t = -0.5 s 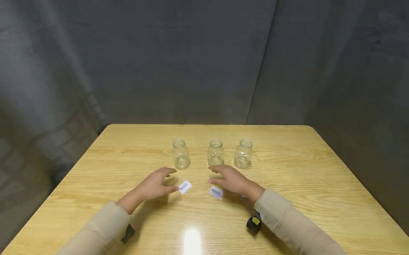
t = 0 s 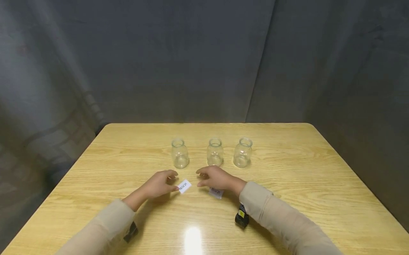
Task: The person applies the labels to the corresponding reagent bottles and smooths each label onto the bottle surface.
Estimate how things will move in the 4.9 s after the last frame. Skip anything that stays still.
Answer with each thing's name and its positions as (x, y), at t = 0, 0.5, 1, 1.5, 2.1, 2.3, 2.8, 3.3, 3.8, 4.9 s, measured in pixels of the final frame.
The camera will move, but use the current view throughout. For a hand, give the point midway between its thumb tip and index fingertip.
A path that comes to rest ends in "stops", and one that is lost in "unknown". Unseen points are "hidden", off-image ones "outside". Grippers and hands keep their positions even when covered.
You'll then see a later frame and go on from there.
white label with handwriting: (184, 186) (184, 186) (185, 186) (184, 186) (184, 186) (185, 184) (188, 176) (194, 169) (196, 170) (203, 173)
left hand: (180, 184) (182, 185) (183, 187) (184, 188) (184, 188) (184, 185) (188, 177) (191, 172) (194, 169) (198, 171)
right hand: (198, 180) (190, 182) (187, 185) (186, 186) (189, 187) (189, 185) (194, 177) (198, 169) (199, 170) (203, 170)

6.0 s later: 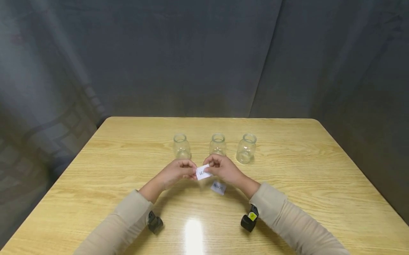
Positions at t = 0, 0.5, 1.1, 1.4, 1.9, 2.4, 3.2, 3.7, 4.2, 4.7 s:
white label with handwriting: (203, 172) (200, 172) (202, 173) (203, 174) (201, 173) (201, 173) (201, 171) (200, 173) (196, 174) (193, 166)
glossy label backing paper: hidden hidden hidden hidden (197, 174) (195, 173) (191, 174) (187, 189) (187, 195) (187, 195)
left hand: (198, 173) (200, 172) (203, 175) (201, 174) (198, 173) (195, 172) (189, 173) (187, 181) (192, 174) (189, 168)
right hand: (207, 169) (204, 173) (202, 175) (205, 173) (202, 173) (204, 174) (204, 170) (202, 170) (197, 170) (198, 166)

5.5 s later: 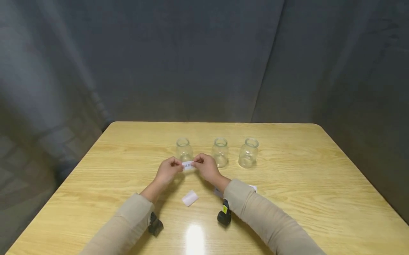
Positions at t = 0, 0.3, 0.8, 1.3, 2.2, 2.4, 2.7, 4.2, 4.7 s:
left hand: (183, 168) (182, 166) (181, 163) (182, 162) (182, 156) (181, 157) (180, 159) (178, 159) (175, 163)
right hand: (194, 164) (192, 162) (192, 160) (191, 160) (189, 155) (189, 155) (190, 156) (194, 158) (197, 164)

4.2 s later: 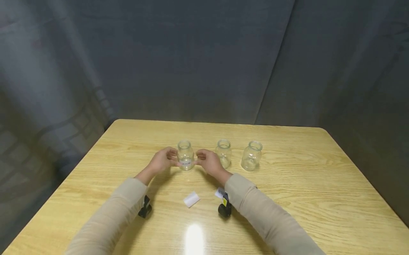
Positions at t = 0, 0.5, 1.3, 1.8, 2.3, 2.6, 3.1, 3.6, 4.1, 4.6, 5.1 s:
white label with handwriting: (220, 193) (220, 193) (220, 193) (220, 193) (221, 194) (222, 194) (223, 193) (222, 188) (222, 177) (223, 177) (224, 174)
left hand: (180, 159) (177, 164) (201, 177) (212, 183) (218, 190) (220, 190) (224, 191) (223, 187) (222, 176) (220, 179) (222, 173)
right hand: (196, 158) (200, 165) (215, 178) (222, 187) (228, 195) (229, 198) (229, 197) (229, 187) (227, 180) (227, 177) (226, 176)

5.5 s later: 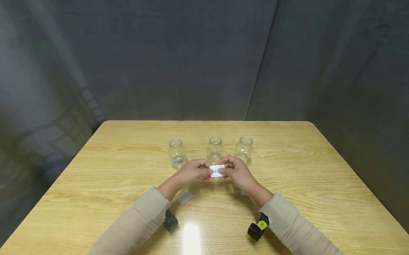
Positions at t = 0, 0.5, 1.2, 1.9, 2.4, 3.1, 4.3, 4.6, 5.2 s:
white label with handwriting: (217, 171) (218, 174) (217, 177) (216, 176) (218, 180) (221, 182) (224, 177) (221, 175) (217, 164)
glossy label backing paper: hidden hidden hidden hidden (215, 180) (213, 182) (221, 198) stops
left hand: (214, 174) (213, 174) (212, 178) (217, 178) (216, 178) (214, 180) (219, 182) (218, 176) (215, 165)
right hand: (221, 169) (221, 172) (221, 174) (219, 178) (220, 179) (223, 183) (227, 175) (224, 172) (224, 164)

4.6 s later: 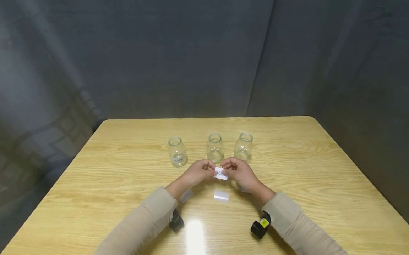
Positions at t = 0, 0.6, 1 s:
white label with handwriting: (221, 173) (217, 162) (217, 159)
left hand: (218, 174) (215, 163) (215, 161)
right hand: (224, 170) (225, 161) (224, 159)

